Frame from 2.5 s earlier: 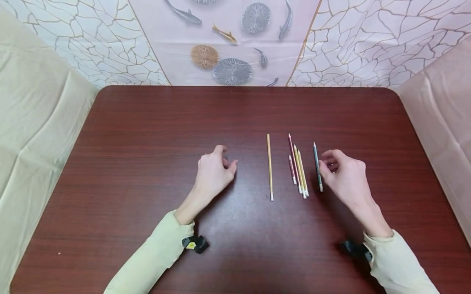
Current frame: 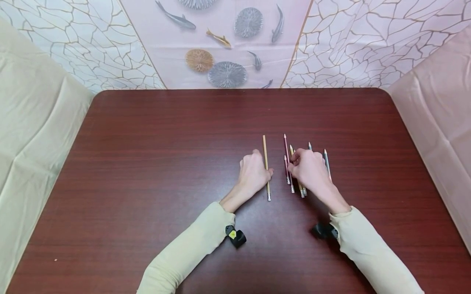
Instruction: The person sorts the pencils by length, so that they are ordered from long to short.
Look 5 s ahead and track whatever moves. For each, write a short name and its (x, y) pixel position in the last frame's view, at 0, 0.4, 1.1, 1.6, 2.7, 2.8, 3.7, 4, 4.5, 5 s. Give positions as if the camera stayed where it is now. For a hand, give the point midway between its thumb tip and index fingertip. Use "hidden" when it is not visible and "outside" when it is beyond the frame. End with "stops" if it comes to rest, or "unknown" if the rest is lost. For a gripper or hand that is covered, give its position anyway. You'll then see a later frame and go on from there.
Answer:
long unsharpened yellow pencil: (266, 168) (265, 168) (265, 167) (263, 167) (250, 166) (245, 165) (220, 166) (216, 166) (205, 168) (201, 168)
long red pencil: (288, 163) (288, 163) (287, 163) (287, 163) (278, 160) (275, 161) (249, 164) (244, 165) (232, 167) (222, 168)
left hand: (271, 165) (270, 166) (270, 168) (268, 167) (255, 162) (250, 162) (225, 163) (220, 163) (211, 164) (207, 165)
right hand: (295, 162) (293, 163) (293, 167) (291, 167) (283, 162) (280, 163) (254, 166) (248, 167) (236, 169) (227, 169)

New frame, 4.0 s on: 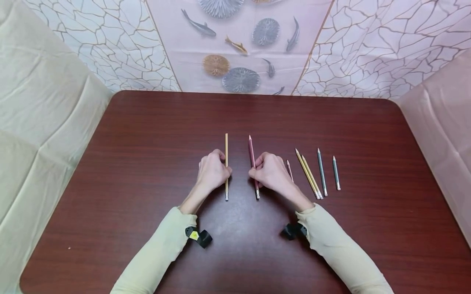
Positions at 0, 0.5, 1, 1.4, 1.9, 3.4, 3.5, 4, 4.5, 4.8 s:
long unsharpened yellow pencil: (227, 167) (217, 168) (213, 168) stops
long red pencil: (254, 167) (242, 169) (233, 169) (229, 169) (227, 170) (222, 172) stops
left hand: (231, 164) (222, 165) (217, 165) stops
right hand: (258, 169) (246, 171) (238, 170) (234, 171) (231, 175) (225, 176) (225, 175) (224, 174) (224, 174) (228, 173)

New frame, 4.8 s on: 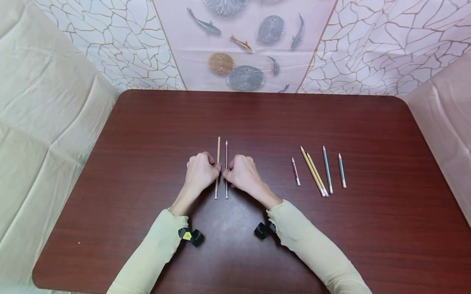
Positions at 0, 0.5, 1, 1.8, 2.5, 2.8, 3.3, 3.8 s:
left hand: (222, 164) (230, 157) (245, 157) (267, 158) (283, 159) (293, 160) (311, 165) (317, 169)
right hand: (233, 170) (243, 166) (255, 162) (283, 161) (309, 160) (319, 160) (332, 161) (338, 163)

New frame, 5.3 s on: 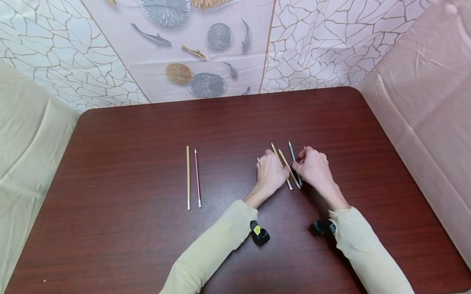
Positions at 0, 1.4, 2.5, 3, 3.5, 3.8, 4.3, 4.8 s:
longer sharpened yellow pencil: (282, 166) (284, 167) (279, 165) (272, 164) (263, 164) (255, 165) (245, 165) (238, 167)
long teal pencil: (295, 164) (296, 164) (296, 162) (286, 162) (277, 163) (270, 164) (261, 165) (254, 167)
left hand: (285, 162) (289, 163) (283, 160) (275, 159) (267, 160) (260, 160) (250, 160) (242, 162)
right hand: (302, 161) (300, 163) (301, 161) (291, 161) (282, 162) (275, 163) (266, 164) (258, 164)

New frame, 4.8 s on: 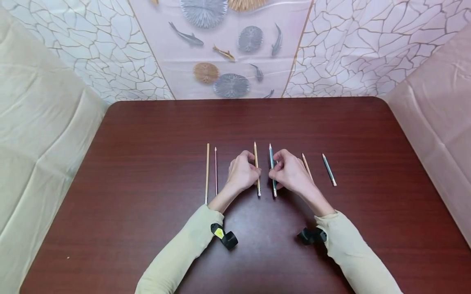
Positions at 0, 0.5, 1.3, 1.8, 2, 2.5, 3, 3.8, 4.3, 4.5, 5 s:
longer sharpened yellow pencil: (257, 168) (249, 170) (236, 172) (231, 175) stops
long teal pencil: (273, 170) (267, 171) (259, 173) (257, 174) (256, 175) (254, 176) (252, 177) (244, 177) (242, 177) stops
left hand: (261, 164) (253, 165) (239, 167) (235, 171) (234, 172) stops
right hand: (278, 167) (271, 167) (263, 167) (261, 169) (260, 170) (259, 172) (257, 173) (249, 174) (246, 174) stops

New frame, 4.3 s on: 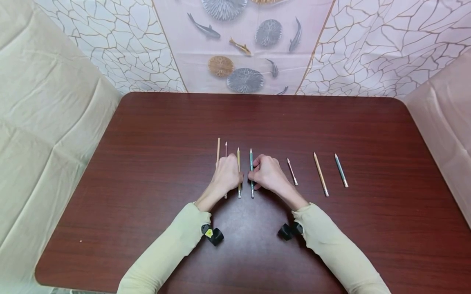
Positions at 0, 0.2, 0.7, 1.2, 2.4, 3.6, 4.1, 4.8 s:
left hand: (243, 170) (243, 170) (243, 170) (243, 171) (243, 171) (243, 170) (249, 167) (264, 163)
right hand: (256, 171) (256, 171) (253, 171) (254, 171) (253, 170) (252, 170) (256, 170) (271, 169)

